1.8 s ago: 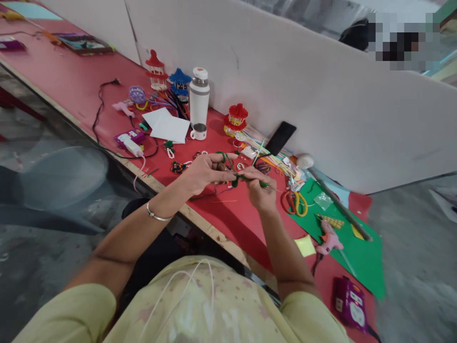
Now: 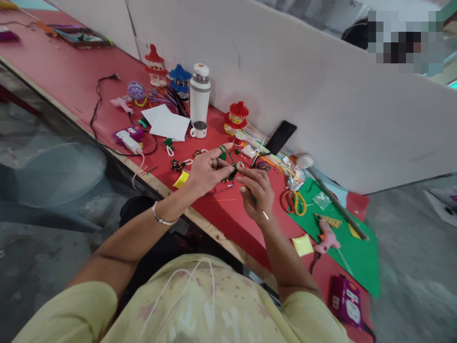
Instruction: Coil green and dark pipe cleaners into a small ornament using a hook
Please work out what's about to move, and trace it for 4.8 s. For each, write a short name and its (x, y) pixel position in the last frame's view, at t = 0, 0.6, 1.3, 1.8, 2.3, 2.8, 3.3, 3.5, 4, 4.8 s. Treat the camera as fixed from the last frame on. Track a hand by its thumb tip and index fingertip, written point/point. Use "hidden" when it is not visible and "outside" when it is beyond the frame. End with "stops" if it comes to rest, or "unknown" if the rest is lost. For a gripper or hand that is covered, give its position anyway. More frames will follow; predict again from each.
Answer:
green-handled crochet hook: (253, 195) (252, 196) (260, 195) (258, 198) (257, 198) (266, 200) (265, 198) (269, 194) (273, 194) (276, 187)
small dark green crocheted piece: (232, 173) (232, 173) (233, 170) (232, 170) (232, 172) (236, 180) (238, 174) (240, 171) (239, 167) (245, 167)
left hand: (237, 170)/(234, 147) (236, 169)/(231, 144) (234, 162)/(231, 155) (236, 167)/(231, 155) (237, 169)/(234, 158) (238, 175)/(237, 169) (241, 170)/(239, 165) (243, 166)/(239, 162) (243, 163)/(235, 159) (243, 165)/(240, 152)
right hand: (239, 188)/(234, 180) (237, 187)/(235, 177) (249, 189)/(240, 178) (246, 192)/(237, 181) (235, 192)/(239, 179) (239, 199)/(243, 185) (244, 187)/(243, 181) (250, 185)/(247, 178) (255, 183)/(246, 177) (260, 182)/(251, 172)

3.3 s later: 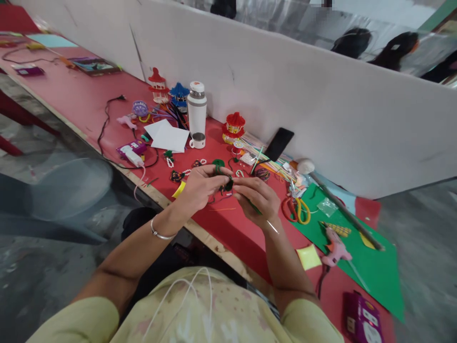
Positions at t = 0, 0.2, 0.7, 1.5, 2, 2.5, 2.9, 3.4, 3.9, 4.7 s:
green-handled crochet hook: (256, 208) (260, 203) (264, 203) (267, 196) (267, 198) (268, 197) (264, 200) (256, 202) (263, 189) (261, 191)
small dark green crocheted piece: (229, 184) (231, 181) (230, 177) (236, 176) (239, 178) (233, 183) (232, 179) stops
left hand: (232, 179)/(231, 175) (234, 175)/(230, 171) (234, 172)/(227, 169) (234, 175)/(232, 162) (239, 177)/(231, 148) (234, 181)/(232, 153) (230, 178)/(227, 149) (229, 175)/(228, 152) stops
right hand: (236, 196)/(232, 190) (242, 194)/(237, 188) (246, 192)/(237, 186) (251, 191)/(242, 182) (252, 193)/(243, 183) (251, 195)/(243, 188) (243, 194)/(237, 186) (238, 194)/(233, 185) (250, 178)/(240, 175) (246, 180)/(239, 179)

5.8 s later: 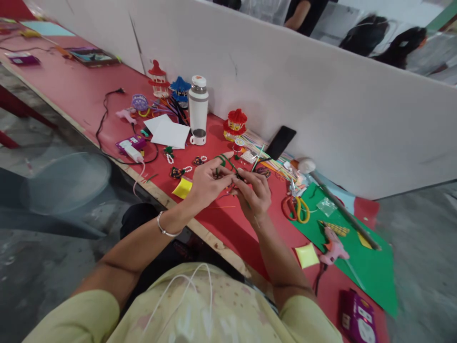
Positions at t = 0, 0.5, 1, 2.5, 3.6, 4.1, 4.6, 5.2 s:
green-handled crochet hook: (241, 179) (261, 200) (268, 194) (260, 190) (259, 182) (264, 182) (273, 190) (261, 184)
small dark green crocheted piece: (236, 174) (233, 181) (229, 182) (238, 180) (233, 182) (232, 184) (228, 188) (236, 182)
left hand: (236, 177)/(234, 155) (233, 177)/(231, 154) (230, 183)/(234, 159) (238, 179)/(234, 154) (238, 180)/(237, 156) (237, 182)/(238, 159) (232, 186)/(242, 168) (239, 189)/(238, 161)
right hand: (231, 190)/(232, 180) (234, 194)/(236, 183) (247, 191)/(242, 186) (248, 186)/(241, 176) (256, 184)/(249, 178) (262, 182)/(252, 178) (260, 193)/(256, 186) (252, 182)/(246, 175)

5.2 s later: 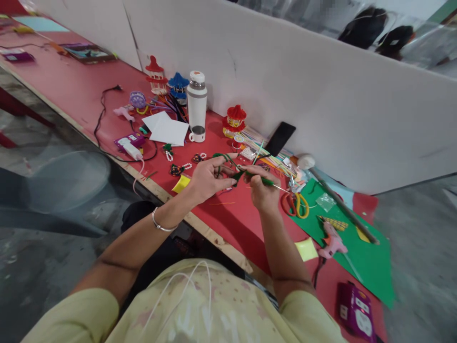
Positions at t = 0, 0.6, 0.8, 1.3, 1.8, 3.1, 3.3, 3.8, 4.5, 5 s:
green-handled crochet hook: (261, 179) (262, 178) (261, 177) (258, 185) (257, 180) (255, 186) (255, 186) (255, 186) (256, 179) (261, 178)
left hand: (239, 184)/(238, 157) (240, 179)/(238, 156) (242, 176)/(238, 152) (243, 172)/(233, 145) (237, 170)/(231, 151) (237, 175)/(230, 151) (237, 174)/(230, 151) (235, 174)/(229, 152) (233, 173)/(229, 153) (236, 176)/(233, 155)
right hand: (252, 177)/(246, 170) (254, 175)/(246, 170) (253, 175)/(246, 168) (245, 177)/(243, 171) (251, 175)/(242, 172) (246, 179)/(240, 171) (246, 179)/(240, 171) (246, 180)/(240, 171) (255, 174)/(242, 173) (262, 175)/(248, 175)

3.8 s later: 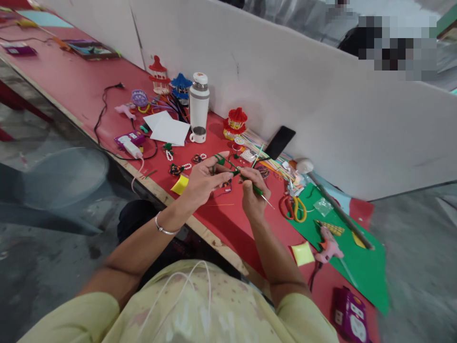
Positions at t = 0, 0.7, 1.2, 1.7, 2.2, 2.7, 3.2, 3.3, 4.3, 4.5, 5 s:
green-handled crochet hook: (254, 188) (256, 181) (260, 180) (258, 182) (262, 182) (263, 182) (247, 195) (251, 194) (245, 195) (245, 194) (256, 191)
small dark green crocheted piece: (236, 172) (232, 175) (235, 178) (232, 177) (230, 175) (230, 174) stops
left hand: (235, 175)/(230, 153) (233, 175)/(229, 154) (236, 177)/(234, 157) (233, 176)/(232, 157) (231, 176)/(229, 154) (228, 175)/(228, 153) (222, 171)/(226, 166) (222, 171)/(226, 168) (231, 173)/(227, 156) (230, 175)/(226, 156) (228, 172)/(223, 153)
right hand: (245, 181)/(240, 173) (255, 176)/(242, 174) (262, 177)/(248, 177) (259, 179)/(245, 181) (257, 178)/(247, 178) (257, 178)/(247, 177) (235, 188)/(229, 181) (234, 187)/(228, 181) (231, 188)/(229, 179) (232, 190)/(230, 179) (243, 183)/(236, 177)

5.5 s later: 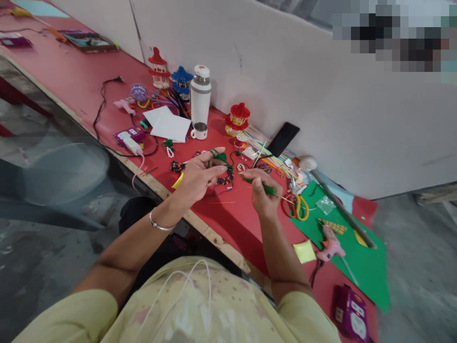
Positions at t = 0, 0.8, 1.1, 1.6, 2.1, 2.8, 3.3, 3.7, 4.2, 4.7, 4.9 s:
green-handled crochet hook: (265, 188) (251, 200) (253, 195) (266, 194) (267, 197) (259, 192) (258, 190) (265, 192) (272, 196) (261, 190) (259, 186)
small dark green crocheted piece: (229, 171) (230, 166) (235, 168) (230, 175) (230, 175) (236, 172) (228, 175) (226, 176) (226, 180) (234, 180) (233, 178)
left hand: (230, 169)/(226, 150) (231, 168)/(223, 148) (236, 171)/(230, 150) (233, 180)/(232, 158) (233, 179)/(231, 157) (236, 175)/(236, 165) (230, 179)/(233, 159) (226, 181)/(234, 164) (226, 185)/(236, 170) (236, 186)/(241, 170) (237, 185)/(240, 167)
right hand: (254, 179)/(243, 178) (236, 186)/(232, 179) (238, 189)/(236, 178) (243, 196)/(240, 183) (244, 196)/(239, 187) (244, 184)/(240, 176) (243, 190)/(238, 179) (244, 196)/(240, 183) (249, 201)/(243, 190) (253, 191)/(243, 183) (252, 186)/(241, 178)

